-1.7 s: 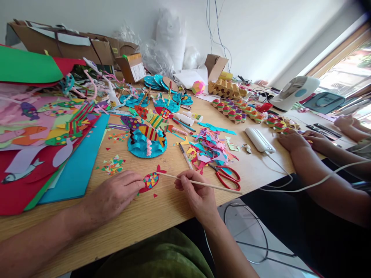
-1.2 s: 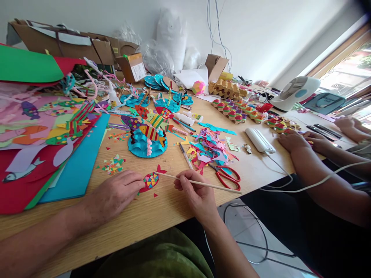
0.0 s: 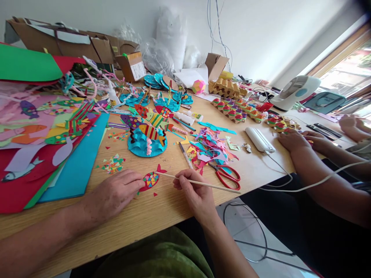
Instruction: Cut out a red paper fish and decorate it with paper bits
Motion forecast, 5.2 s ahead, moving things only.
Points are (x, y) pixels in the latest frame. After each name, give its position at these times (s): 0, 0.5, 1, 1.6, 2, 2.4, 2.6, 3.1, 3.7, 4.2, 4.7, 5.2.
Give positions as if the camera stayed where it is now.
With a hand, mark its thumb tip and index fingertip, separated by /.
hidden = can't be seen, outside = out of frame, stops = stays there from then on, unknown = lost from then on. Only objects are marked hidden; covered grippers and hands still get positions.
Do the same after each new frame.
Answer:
thin wooden stick: (197, 182) (198, 183) (198, 183) (199, 182) (205, 183) (208, 183) (208, 182) (211, 183) (211, 183) (211, 184) (210, 183) (210, 190)
tiny green paper bit: hidden hidden hidden (137, 194) (137, 194) (137, 194) (137, 194) (137, 194) (137, 194) (143, 190) (149, 187) (155, 183)
left hand: (135, 186)/(147, 188) (136, 185)/(147, 187) (136, 186)/(147, 187) (136, 187)/(146, 188) (136, 186)/(145, 186) (131, 180)/(135, 184) (133, 191)/(132, 194) (133, 189)/(136, 192) (128, 188)/(127, 197) (133, 191)/(134, 195) (134, 188)/(132, 197) (157, 184)/(151, 185)
right hand: (181, 176)/(177, 182) (182, 177)/(178, 182) (182, 178)/(177, 182) (183, 176)/(179, 180) (190, 175)/(185, 178) (196, 177)/(192, 180) (198, 176)/(194, 178) (201, 177)/(197, 180) (200, 177)/(196, 181) (200, 178)/(196, 181) (201, 177)/(196, 181) (201, 182)/(192, 171)

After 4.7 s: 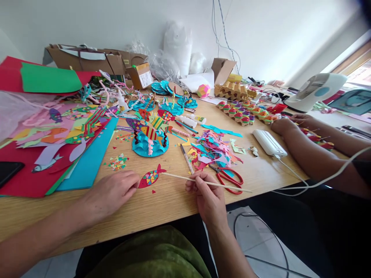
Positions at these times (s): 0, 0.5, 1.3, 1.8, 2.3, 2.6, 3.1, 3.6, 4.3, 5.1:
thin wooden stick: (205, 182) (203, 188) (183, 179) (180, 179) (180, 176) (180, 175) (179, 175) (179, 174) (178, 173) (170, 168)
tiny green paper bit: (146, 183) (152, 179) (168, 178) (169, 179) (168, 176) (167, 175) (166, 175) (166, 173) (165, 171) hidden
left hand: (134, 184)/(133, 192) (154, 181)/(149, 181) (168, 179)/(164, 177) (172, 179)/(169, 176) (169, 175)/(167, 174) (168, 175)/(166, 173) (166, 174)/(165, 172) (167, 172)/(163, 178) (161, 170)/(159, 174) (140, 182)/(147, 185)
right hand: (196, 176)/(192, 179) (194, 180)/(186, 169) (168, 178)/(169, 179) (170, 181)/(171, 183) (168, 175)/(169, 178) (168, 176)/(168, 176) (168, 176)/(170, 178) (167, 174)/(170, 176) (168, 173)/(169, 176) (163, 171)/(161, 176)

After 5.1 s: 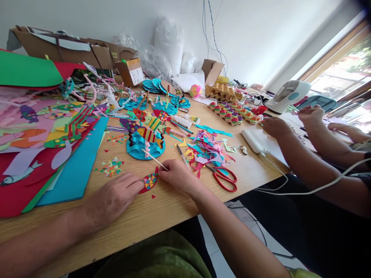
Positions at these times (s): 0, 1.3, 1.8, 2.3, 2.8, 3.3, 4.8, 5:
thin wooden stick: (168, 170) (168, 171) (180, 160) (212, 182) (197, 181) stops
right hand: (162, 174)/(160, 179) (161, 175)/(158, 177) (175, 158)/(171, 170) (190, 174)/(188, 180) (179, 177)/(177, 181) stops

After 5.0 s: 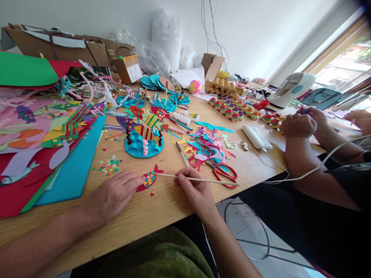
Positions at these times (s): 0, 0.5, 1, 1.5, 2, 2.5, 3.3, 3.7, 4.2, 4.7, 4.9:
thin wooden stick: (196, 179) (196, 179) (196, 179) (196, 179) (200, 178) (181, 173) (182, 169) stops
left hand: (136, 185)/(146, 184) (135, 185)/(145, 185) (135, 186)/(146, 184) (136, 186)/(146, 185) (128, 173)/(134, 171) (128, 185)/(137, 182) (126, 191)/(138, 187) (128, 188)/(140, 184) (136, 177)/(145, 169) (137, 178)/(141, 179) (132, 178)/(135, 181)
right hand: (178, 175)/(177, 181) (178, 175)/(177, 180) (179, 174)/(178, 180) (182, 173)/(180, 178) (194, 167)/(183, 164) (177, 160)/(173, 162) (160, 166)/(154, 168) (160, 165)/(158, 169) (165, 167)/(162, 171) (167, 171)/(164, 175) (166, 173)/(163, 176)

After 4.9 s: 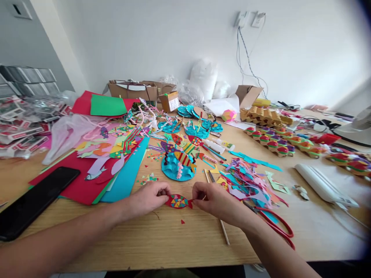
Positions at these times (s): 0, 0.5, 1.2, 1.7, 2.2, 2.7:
red paper fish with mosaic scales: (179, 202) (173, 204) (112, 197) (123, 179) (125, 175) hidden
left hand: (166, 199)/(168, 202) (159, 199)/(163, 203) (107, 186)/(108, 193) (123, 169)/(124, 175) (130, 161)/(134, 165) (162, 156)/(161, 152)
right hand: (198, 202)/(195, 204) (189, 206)/(191, 204) (193, 239)/(191, 247) (202, 235)/(196, 242) (206, 231)/(200, 235) (212, 182)/(206, 180)

